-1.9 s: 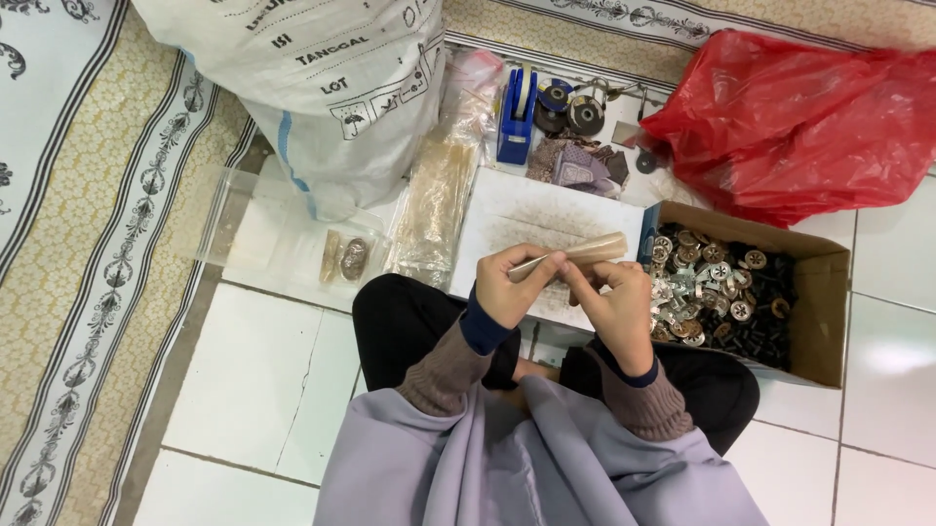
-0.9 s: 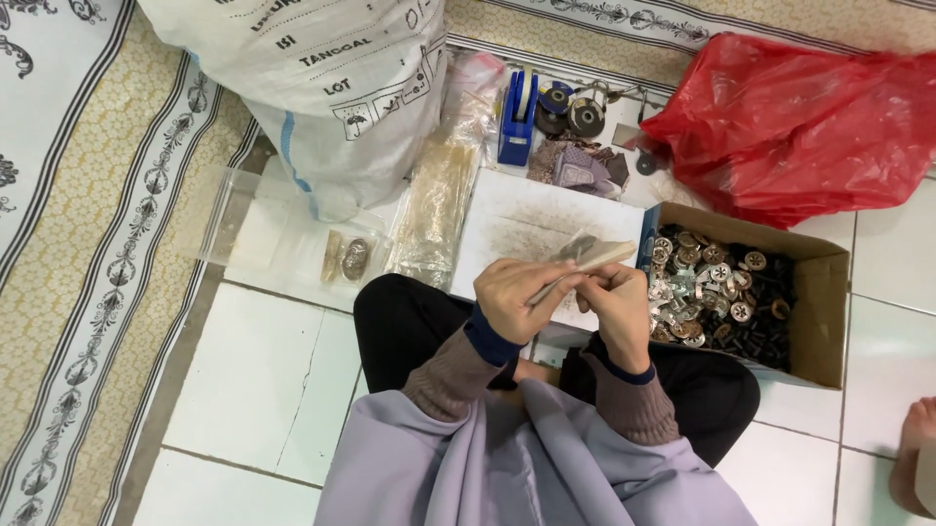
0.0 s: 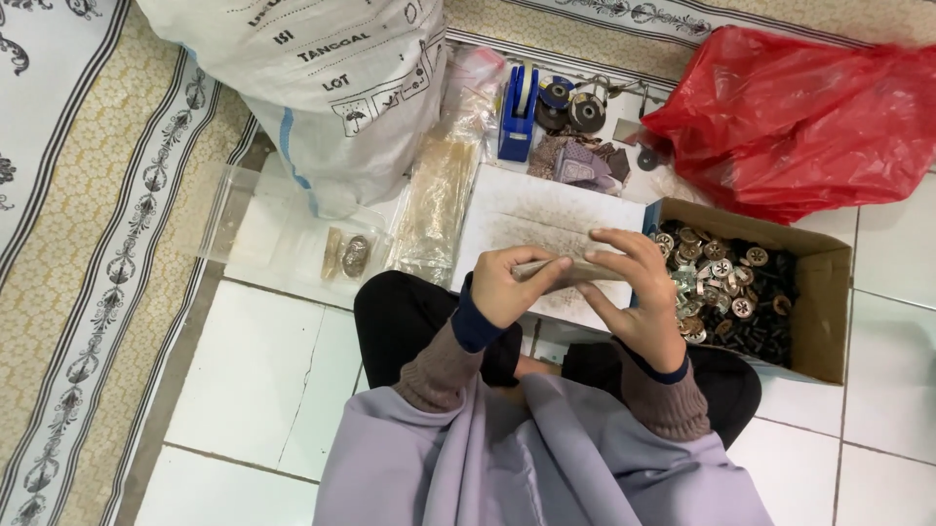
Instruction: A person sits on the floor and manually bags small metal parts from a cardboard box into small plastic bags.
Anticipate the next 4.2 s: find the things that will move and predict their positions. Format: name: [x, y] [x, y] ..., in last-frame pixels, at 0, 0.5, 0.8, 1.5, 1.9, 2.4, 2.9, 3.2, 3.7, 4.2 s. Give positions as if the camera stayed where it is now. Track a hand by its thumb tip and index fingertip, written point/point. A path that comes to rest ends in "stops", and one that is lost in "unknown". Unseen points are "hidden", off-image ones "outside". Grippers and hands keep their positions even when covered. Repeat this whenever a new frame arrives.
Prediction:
small clear plastic bag of metal discs: [567, 269] [565, 278] [563, 270] [569, 250] [564, 238] [561, 232] [560, 237] [562, 218] [550, 229] [553, 234]
left hand: [568, 262]/[563, 265] [566, 284]/[556, 262] [568, 285]/[564, 238] [565, 266]/[561, 256] [557, 268]/[556, 246] [546, 239]/[541, 236] [548, 242]/[536, 222] [561, 231]/[548, 217] [544, 252]/[543, 224] [555, 255]/[543, 239]
right hand: [575, 280]/[586, 253] [577, 283]/[579, 270] [579, 266]/[579, 262] [584, 221]/[583, 205] [583, 218]/[590, 187] [578, 230]/[576, 227] [567, 247]/[570, 233] [572, 241]/[571, 223] [570, 243]/[588, 214] [567, 251]/[568, 232]

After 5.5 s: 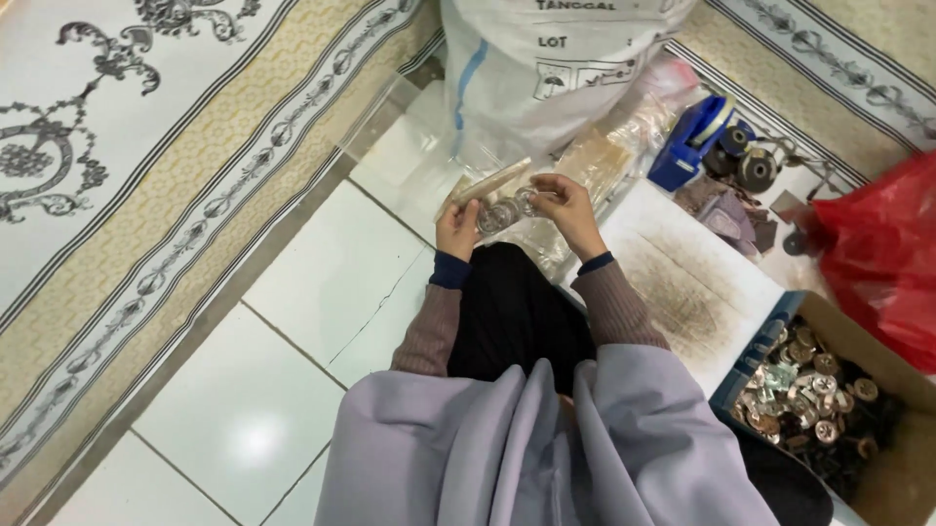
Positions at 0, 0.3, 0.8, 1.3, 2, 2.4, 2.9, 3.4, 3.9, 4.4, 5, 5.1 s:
small clear plastic bag of metal discs: [497, 203] [477, 196] [473, 194] [468, 186] [461, 189] [464, 200] stops
left hand: [473, 201]/[473, 204] [448, 200]/[446, 204] [456, 211]/[454, 205] [459, 210]/[461, 207] [466, 202]/[462, 198] [516, 205]/[514, 186] [662, 282]/[666, 269] [789, 368]/[802, 358] [773, 367]/[804, 352] [751, 352]/[751, 354] [793, 360]/[798, 356] [812, 367]/[812, 358]
right hand: [526, 200]/[532, 178] [494, 188]/[496, 170] [481, 188]/[480, 182] [465, 197]/[467, 195] [472, 187]/[468, 181] [559, 209]/[558, 197] [702, 309]/[715, 292] [812, 383]/[821, 375] [796, 379]/[809, 368] [784, 371]/[797, 348] [804, 372]/[811, 367] [816, 372]/[822, 367]

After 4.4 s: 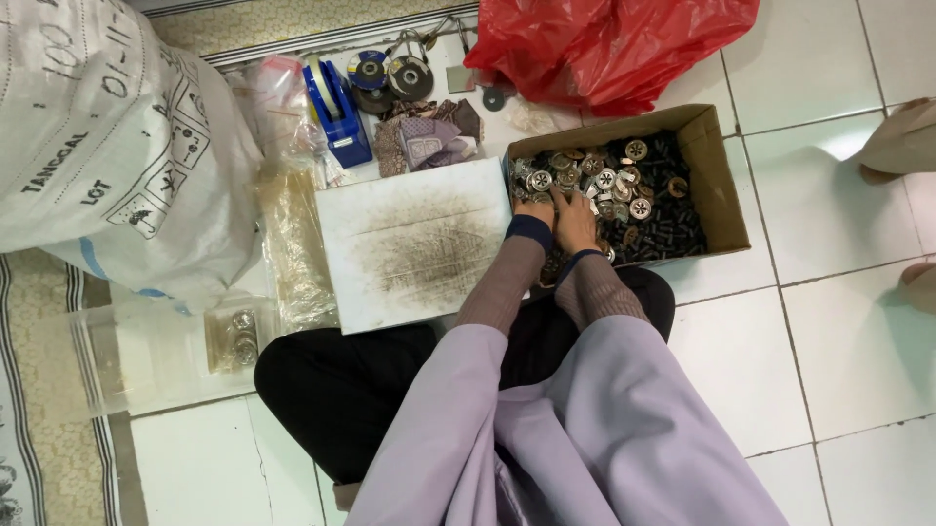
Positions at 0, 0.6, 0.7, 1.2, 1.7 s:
small bunch of round metal parts: hidden [562, 202] [562, 199] [447, 246] [413, 253]
left hand: [540, 215]/[543, 215] [556, 201]/[557, 193] [563, 198]/[560, 190] [442, 247]/[438, 238] [411, 253]/[402, 240]
right hand: [561, 212]/[552, 188] [562, 207]/[564, 197] [562, 203]/[565, 194] [453, 249]/[458, 235] [420, 257]/[417, 246]

